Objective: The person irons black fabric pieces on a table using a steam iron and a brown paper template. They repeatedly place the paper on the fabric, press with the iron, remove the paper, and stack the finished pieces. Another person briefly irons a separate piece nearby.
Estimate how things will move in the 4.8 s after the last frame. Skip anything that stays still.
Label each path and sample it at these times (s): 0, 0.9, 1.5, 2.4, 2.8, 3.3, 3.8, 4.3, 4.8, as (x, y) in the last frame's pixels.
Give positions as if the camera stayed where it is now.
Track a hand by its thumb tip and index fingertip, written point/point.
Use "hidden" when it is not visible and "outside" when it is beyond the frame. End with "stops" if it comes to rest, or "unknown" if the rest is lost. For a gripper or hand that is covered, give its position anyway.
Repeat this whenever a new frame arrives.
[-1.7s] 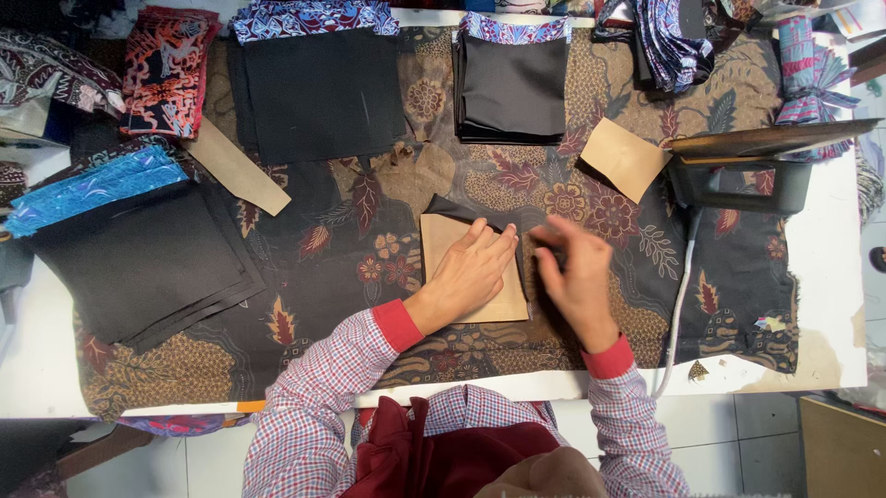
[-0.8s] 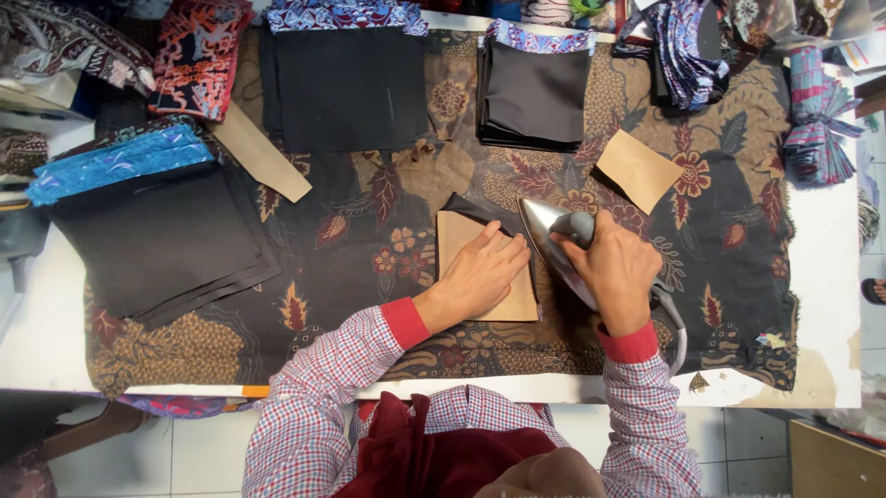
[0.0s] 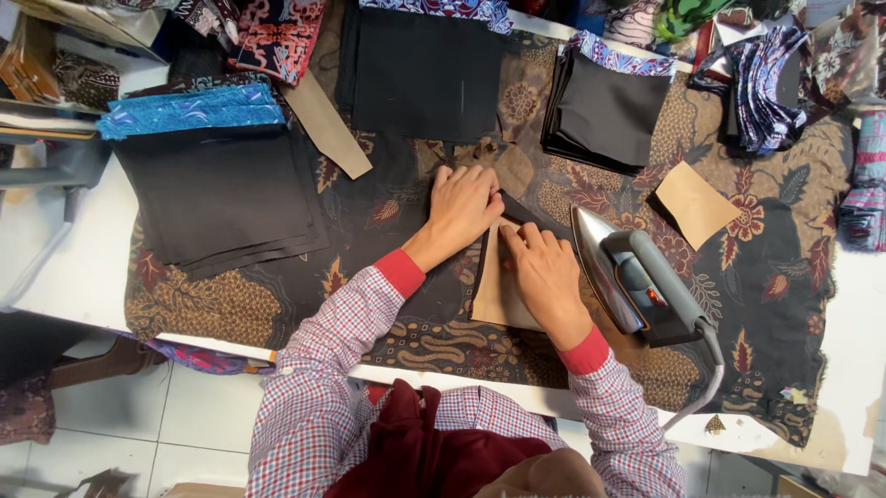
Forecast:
steam iron: (634, 284) (634, 284) (634, 284) (614, 269) (562, 226) (559, 233) (672, 274) (815, 248) (815, 248)
small folded brown paper: (695, 205) (695, 205) (695, 205) (695, 205) (695, 205) (695, 205) (695, 205) (695, 205) (583, 216)
black fabric piece with patterned trim: (526, 214) (506, 209) (495, 221) (527, 230) (535, 241) stops
left hand: (498, 195)/(490, 191) (483, 236)/(488, 217) (488, 241)/(487, 223) (486, 240)/(483, 231) (487, 245)/(477, 221) (467, 233)/(487, 217) (472, 238)/(484, 232) (477, 244)/(482, 231) (478, 252)/(480, 231)
right hand: (509, 258)/(505, 225) (505, 219)/(508, 203) (497, 218)/(499, 214) (590, 235)/(641, 241) (523, 226)/(567, 210) (520, 243)/(555, 222) (666, 256)/(692, 254) (737, 286)/(761, 296) (593, 264)/(577, 212)

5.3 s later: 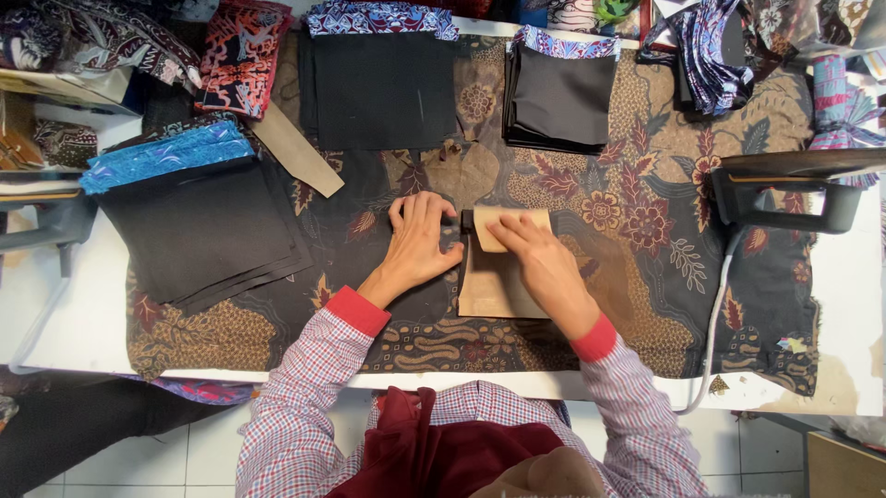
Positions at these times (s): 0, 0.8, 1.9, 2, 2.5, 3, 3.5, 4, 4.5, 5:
small folded brown paper: (512, 228) (688, 246) stops
black fabric piece with patterned trim: (468, 224) (468, 224) (504, 268) (505, 269) (533, 251) (584, 78) (566, 69) (574, 61) stops
left hand: (457, 247)/(449, 212) (451, 251)/(464, 242) (440, 316)/(453, 305) (444, 314)/(458, 305) (487, 250)/(491, 238) (548, 20)/(545, 19) (534, 11)/(526, 9) (536, 45)/(528, 32) (554, 114)/(559, 92) (537, 93)/(540, 89)
right hand: (524, 253)/(495, 225) (551, 323)/(552, 292) (555, 324)/(556, 314) (547, 326)/(545, 313) (590, 282)/(589, 271) (637, 29)/(631, 30) (621, 26)/(626, 29) (626, 73)/(646, 61) (610, 101)/(610, 90) (616, 121)/(606, 105)

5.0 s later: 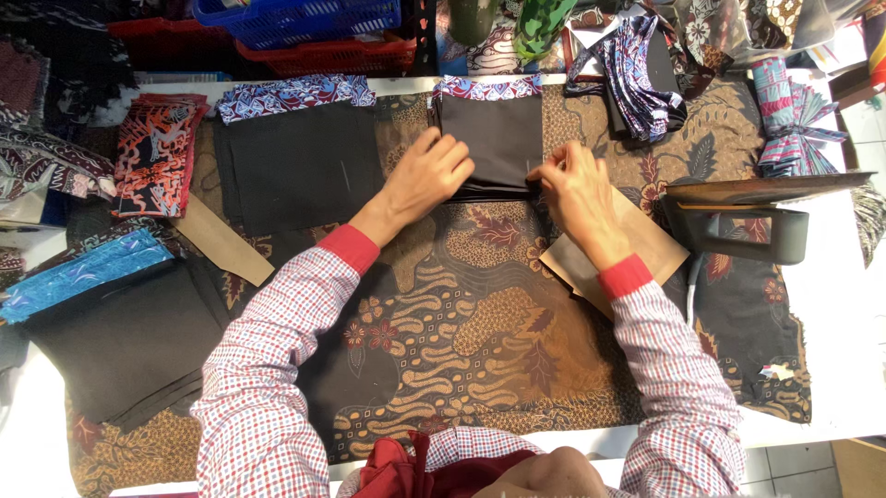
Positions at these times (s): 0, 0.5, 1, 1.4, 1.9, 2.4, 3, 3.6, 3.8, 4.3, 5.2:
steam iron: (745, 217) (748, 209) (619, 205) (579, 218) (627, 239) (792, 207) (741, 203) stops
large brown paper template: (612, 252) (612, 252) (612, 252) (612, 252) (612, 252) (612, 252) (612, 258) (619, 266) (623, 260) (529, 271) (441, 338)
black fabric piece with patterned trim: (491, 133) (480, 172) stops
black fabric piece with patterned trim: (303, 152) (303, 152) (303, 152) (303, 152) (315, 165) (313, 159) (309, 179) (416, 333) (421, 332) (433, 328) (430, 280)
left hand: (458, 171)/(460, 167) (445, 196)/(461, 189) (317, 167)/(315, 143) (297, 126)/(295, 99) (302, 116)/(305, 103) (300, 115)/(308, 107) (302, 153)/(296, 148) (452, 410)/(444, 383) (466, 375)/(463, 311) (472, 354)/(475, 301) (401, 387)/(388, 312)
right hand: (547, 184)/(533, 172) (729, 245)/(777, 239) (603, 192)/(639, 189) (549, 210)/(582, 205) (592, 243)/(609, 219) (844, 230)/(837, 229) (616, 328)/(630, 300) (658, 338)/(658, 320) (657, 343)/(659, 327) (578, 356)/(575, 339) (487, 396)/(465, 384)

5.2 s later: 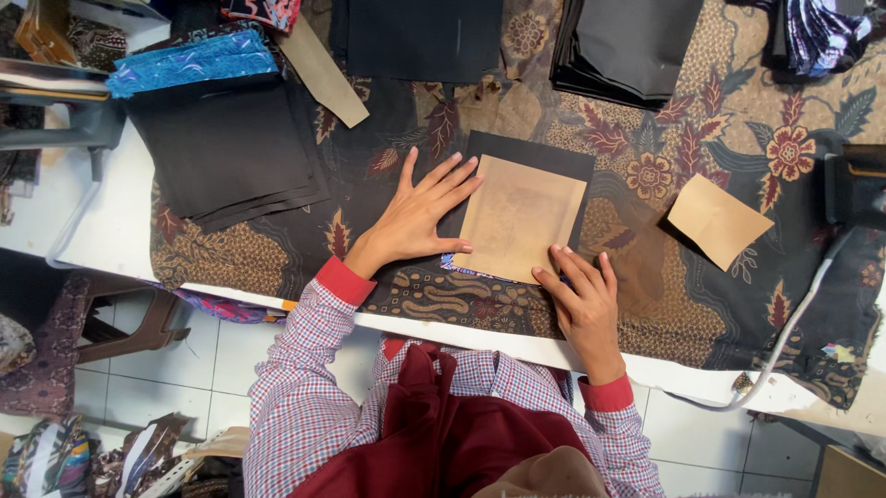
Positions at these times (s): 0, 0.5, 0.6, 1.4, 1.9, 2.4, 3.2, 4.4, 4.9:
black fabric piece with patterned trim: (529, 155) (529, 155) (529, 155) (529, 155) (529, 155) (529, 155) (529, 155) (543, 166) (542, 164)
left hand: (469, 254)/(480, 175) (469, 259)/(477, 177) (470, 260)/(478, 178) (467, 262)/(475, 178) (469, 265)/(477, 178) (472, 266)/(482, 179) (473, 266)/(483, 179) (524, 277)/(570, 232) (533, 261)/(593, 246)
right hand: (552, 287)/(537, 268) (548, 281)/(543, 265) (548, 281)/(547, 265) (548, 283)/(543, 268) (549, 285)/(544, 270) (552, 283)/(550, 269) (553, 288)/(547, 273) (563, 292)/(605, 263) (558, 294)/(564, 286)

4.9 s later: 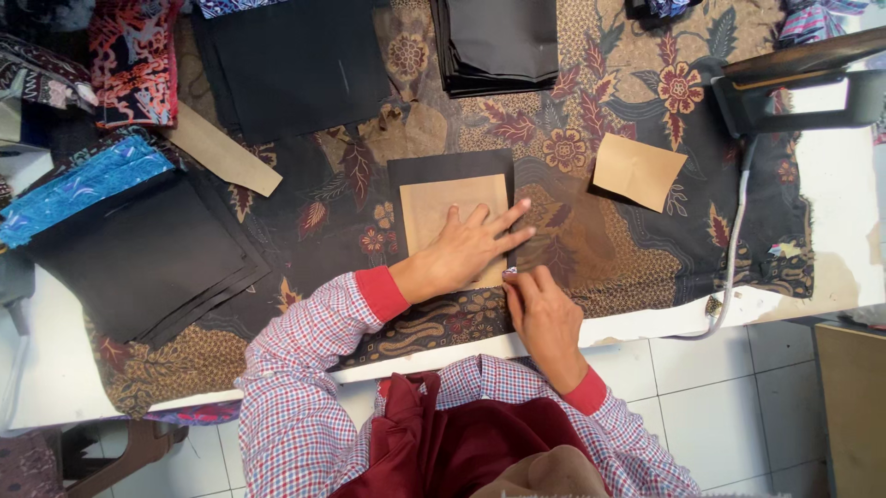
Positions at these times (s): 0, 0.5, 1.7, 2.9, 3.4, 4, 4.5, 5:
steam iron: (796, 90) (796, 90) (539, 273) (520, 209) (532, 258) (781, 106) (752, 104) (752, 104)
small folded brown paper: (637, 172) (637, 172) (637, 172) (637, 172) (637, 172) (637, 172) (646, 94) (540, 253)
left hand: (477, 260)/(526, 229) (473, 273)/(514, 236) (474, 273)/(499, 222) (475, 274)/(476, 218) (471, 272)/(497, 186) (468, 276)/(497, 200) (467, 273)/(494, 197) (463, 267)/(492, 193)
right hand: (506, 286)/(509, 278) (615, 172)/(624, 168) (547, 261)/(578, 265) (525, 191)/(555, 190) (532, 246)/(564, 240) (772, 144)/(795, 136) (649, 137)/(647, 96) (558, 274)/(522, 240)

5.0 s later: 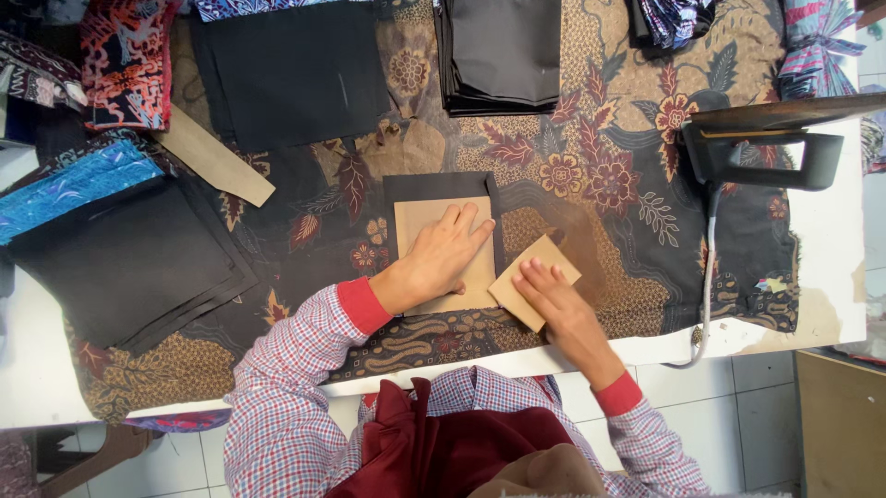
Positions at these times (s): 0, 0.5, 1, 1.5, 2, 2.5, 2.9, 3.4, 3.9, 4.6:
steam iron: (766, 144) (766, 144) (766, 144) (766, 144) (766, 144) (766, 144) (766, 144) (685, 200) (431, 411) (417, 372)
small folded brown paper: (534, 281) (500, 205) (608, 150) (621, 152) stops
left hand: (457, 292)/(489, 221) (446, 290)/(482, 210) (430, 286)/(425, 219) (365, 283)/(366, 260) (395, 305)/(383, 283) (411, 300)/(414, 249) (416, 304)/(422, 248) (412, 304)/(419, 249) (408, 308)/(414, 254) (404, 262)/(416, 251)
right hand: (552, 304)/(518, 270) (513, 227)/(477, 202) (580, 183)/(590, 137) (424, 294)/(408, 245) (425, 289)/(411, 244) (431, 284)/(428, 250) (709, 201)/(779, 189) (722, 195)/(721, 189) (463, 379)/(496, 358) (427, 336)/(462, 329)

